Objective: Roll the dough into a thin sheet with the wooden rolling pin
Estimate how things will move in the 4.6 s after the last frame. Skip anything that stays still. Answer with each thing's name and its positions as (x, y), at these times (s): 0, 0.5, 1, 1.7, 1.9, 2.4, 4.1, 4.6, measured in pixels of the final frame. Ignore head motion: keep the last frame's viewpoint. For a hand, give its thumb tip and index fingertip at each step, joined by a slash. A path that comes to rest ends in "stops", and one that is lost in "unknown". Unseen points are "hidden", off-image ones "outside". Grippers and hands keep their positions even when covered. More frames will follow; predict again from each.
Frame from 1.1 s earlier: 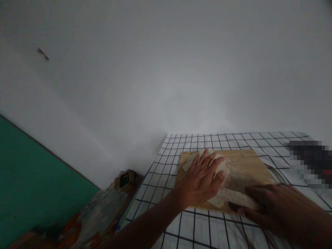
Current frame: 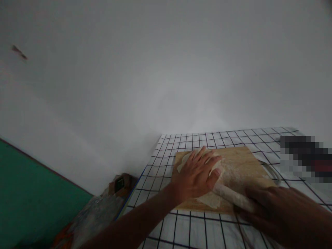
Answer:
wooden rolling pin: (223, 191) (219, 179) (220, 182) (231, 158) (249, 133) (246, 138) (263, 128) (262, 132)
flat sheet of dough: (206, 181) (206, 181) (206, 181) (206, 181) (202, 177) (203, 176) (204, 174) (212, 174)
left hand: (219, 172)/(222, 158) (209, 165)/(213, 155) (208, 163)/(211, 150) (178, 169)/(181, 157) (192, 167)/(193, 156) (198, 164)/(194, 161) unknown
right hand: (244, 212)/(247, 203) (236, 194)/(231, 184) (238, 199)/(227, 181) (258, 178)/(245, 164) (270, 158)/(261, 151) (268, 160)/(259, 153) (275, 152)/(271, 146) (267, 155)/(265, 150)

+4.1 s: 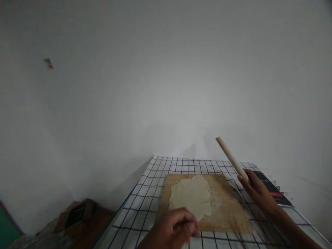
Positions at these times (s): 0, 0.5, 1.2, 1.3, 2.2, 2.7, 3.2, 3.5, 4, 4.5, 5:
wooden rolling pin: (233, 160) (232, 163) (231, 165) (230, 164) (228, 165) (222, 170) (210, 195) (206, 192) (204, 180) (207, 187) (209, 191)
flat sheet of dough: (191, 196) (198, 196) (195, 198) (193, 198) (189, 198) (187, 194) (185, 189) stops
right hand: (240, 179)/(238, 174) (236, 180)/(235, 177) (235, 181)/(234, 178) (235, 181)/(234, 178) (236, 180)/(234, 177) (233, 185)/(230, 178) (219, 196)/(224, 198) (213, 189)/(215, 191) (209, 167)/(207, 166) (218, 179)/(215, 173) (220, 187)/(216, 178)

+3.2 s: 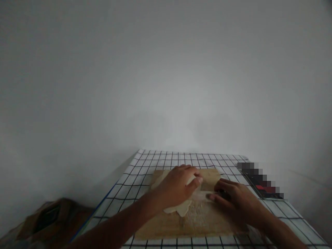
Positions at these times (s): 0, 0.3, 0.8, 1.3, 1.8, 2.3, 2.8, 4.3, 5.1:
wooden rolling pin: (203, 196) (198, 191) (195, 176) (199, 184) (201, 189) (196, 175) (198, 175) (205, 201) (189, 175)
left hand: (199, 175)/(201, 176) (194, 179)/(193, 170) (188, 161)/(185, 159) (190, 169)/(190, 162) (192, 178)/(193, 168) (187, 158)/(187, 158) (189, 159)/(187, 160) (200, 207)/(201, 199) (184, 163)/(182, 161)
right hand: (213, 196)/(218, 197) (206, 188)/(209, 190) (201, 162)/(198, 160) (211, 174)/(207, 168) (213, 184)/(209, 174) unknown

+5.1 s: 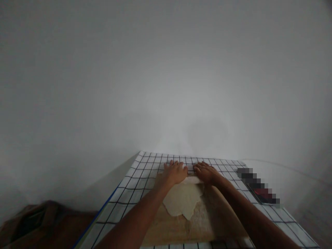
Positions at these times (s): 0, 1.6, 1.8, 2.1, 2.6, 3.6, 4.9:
wooden rolling pin: (191, 180) (193, 187) (193, 189) (192, 185) (192, 180) (193, 186) (199, 199)
left hand: (187, 168)/(184, 165) (190, 173)/(186, 165) (190, 175)/(187, 167) (190, 172)/(187, 164) (189, 163)/(186, 162) (187, 175)/(182, 166) (195, 200)/(187, 183)

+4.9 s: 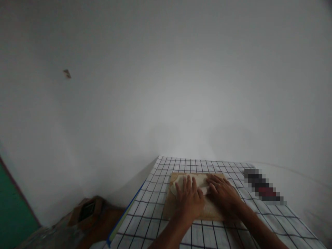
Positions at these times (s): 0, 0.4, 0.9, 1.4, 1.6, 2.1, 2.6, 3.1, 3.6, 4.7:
wooden rolling pin: (204, 191) (204, 190) (198, 180) (198, 179) (199, 181) (200, 185) (198, 191) (188, 197) (189, 194) (202, 189)
left hand: (200, 190)/(195, 179) (200, 188)/(194, 177) (194, 170)/(190, 164) (192, 169)/(193, 168) (193, 170)/(193, 168) (196, 170)/(194, 164) (194, 174)/(193, 167) (182, 183)/(187, 173) (185, 181)/(191, 171) (199, 175)/(200, 166)
right hand: (211, 188)/(207, 183) (211, 184)/(206, 177) (202, 168)/(200, 165) (202, 167)/(201, 167) (204, 171)/(202, 170) (209, 181)/(210, 175) (203, 202)/(208, 189) unknown

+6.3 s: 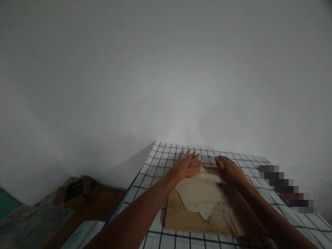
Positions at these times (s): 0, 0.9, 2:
wooden rolling pin: (209, 178) (224, 152) (241, 151)
left hand: (204, 162)/(200, 155) (202, 189)/(206, 174) (216, 182)/(215, 170)
right hand: (217, 159)/(215, 160) (233, 165)/(237, 178) (246, 159)/(246, 171)

